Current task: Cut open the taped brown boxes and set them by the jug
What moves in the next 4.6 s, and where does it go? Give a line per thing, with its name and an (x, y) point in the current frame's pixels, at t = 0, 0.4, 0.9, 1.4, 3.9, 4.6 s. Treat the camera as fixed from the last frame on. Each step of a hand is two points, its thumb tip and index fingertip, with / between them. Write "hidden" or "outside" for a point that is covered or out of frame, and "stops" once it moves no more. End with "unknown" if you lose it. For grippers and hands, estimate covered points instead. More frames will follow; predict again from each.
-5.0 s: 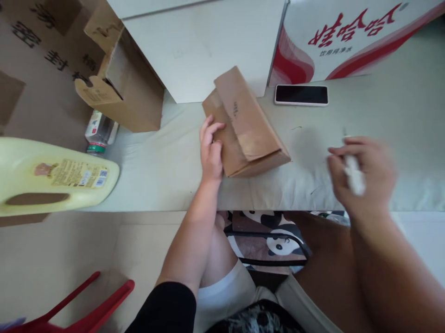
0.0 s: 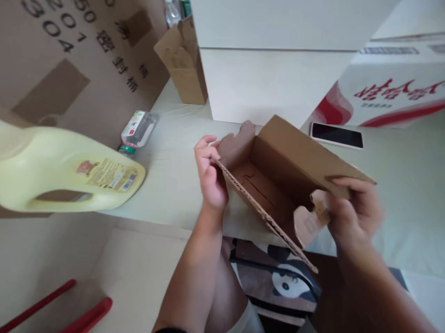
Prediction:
white utility knife: (341, 195) (341, 195) (341, 195) (341, 195) (381, 236) (399, 272)
brown cardboard box with torn tape: (278, 180) (290, 194) (274, 136) (287, 177) (287, 182) (291, 184)
left hand: (214, 165)/(223, 159) (255, 163)/(256, 154) (233, 146)/(249, 157) (254, 157)/(243, 141) (265, 162)/(259, 151) (266, 165)/(260, 153)
right hand: (330, 197)/(332, 182) (366, 226)/(320, 196) (313, 218)/(302, 184) (342, 209)/(319, 203) (353, 229)/(364, 233) (357, 235)/(347, 241)

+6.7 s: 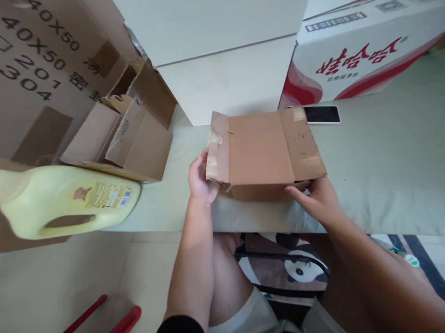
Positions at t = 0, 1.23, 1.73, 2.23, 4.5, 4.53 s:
brown cardboard box with torn tape: (263, 153) (275, 180) (275, 183) (237, 161) outside outside
left hand: (202, 153)/(215, 150) (231, 165)/(224, 168) (226, 168)/(218, 174) (195, 152)/(209, 150) (208, 151)/(208, 154) (208, 151)/(208, 154)
right hand: (282, 185)/(288, 181) (338, 178)/(331, 167) (336, 178)/(328, 168) (310, 170)/(312, 157) unknown

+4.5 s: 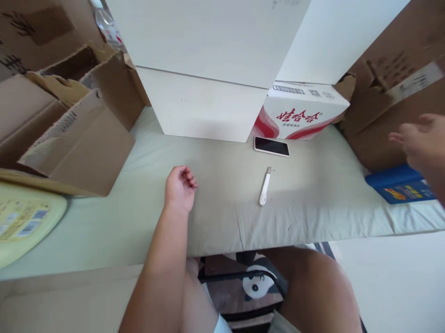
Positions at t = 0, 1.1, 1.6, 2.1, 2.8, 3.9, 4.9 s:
brown cardboard box with printed seam: (70, 143) (81, 147) (220, 218) (256, 187) (256, 191) (249, 192) (269, 188)
left hand: (186, 167)/(186, 171) (45, 216)/(54, 218) (99, 182)/(136, 166) (179, 171)/(201, 169) (226, 167)/(225, 152) (225, 169)/(233, 166) (267, 230)/(268, 213)
right hand: (387, 138)/(403, 125) (138, 158)/(132, 152) (258, 217)/(270, 200) (279, 188)/(308, 161) (282, 217)/(266, 202) (261, 214)/(257, 214) (272, 190)/(268, 181)

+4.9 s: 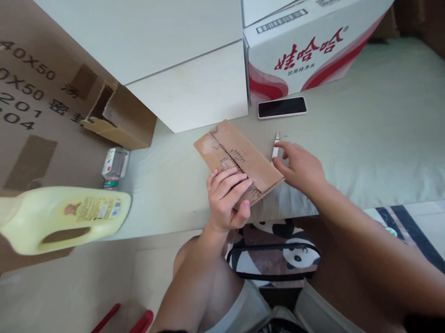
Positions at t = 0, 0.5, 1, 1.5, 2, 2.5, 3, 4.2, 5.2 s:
white utility knife: (276, 148) (295, 147) (320, 190) (309, 211) (295, 214) (304, 218) (359, 164) (285, 145) (285, 145)
brown cardboard box with printed seam: (238, 159) (242, 158) (241, 154) (243, 156) (243, 156) (246, 155) (246, 154) stops
left hand: (247, 201)/(253, 184) (252, 190)/(257, 175) (255, 194)/(261, 178) stops
right hand: (274, 159)/(272, 150) (299, 165)/(284, 149) (297, 188)/(295, 184) (288, 204)/(285, 208) (280, 207)/(270, 211) (281, 205)/(282, 218) (339, 161)/(338, 153) (266, 178)/(271, 161) (267, 175)/(272, 160)

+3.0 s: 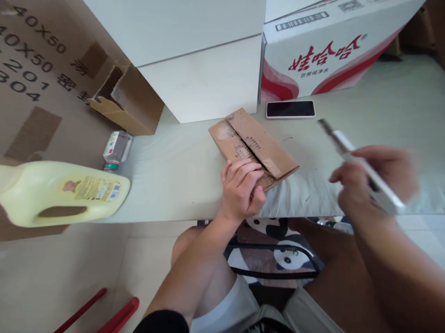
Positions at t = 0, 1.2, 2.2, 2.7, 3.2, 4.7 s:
white utility knife: (363, 168) (293, 143) stops
brown cardboard box with printed seam: (253, 148) (251, 147) (250, 147) (251, 146) (251, 146) (226, 143)
left hand: (258, 186)/(264, 176) (258, 185)/(264, 175) (259, 185)/(265, 174) (259, 185)/(265, 176) (260, 185)/(265, 175) (199, 167)/(205, 164)
right hand: (344, 163)/(345, 155) (271, 174)/(276, 158) (272, 170)/(278, 157) (272, 171)/(278, 158) (272, 171)/(278, 157) (261, 167)/(252, 161)

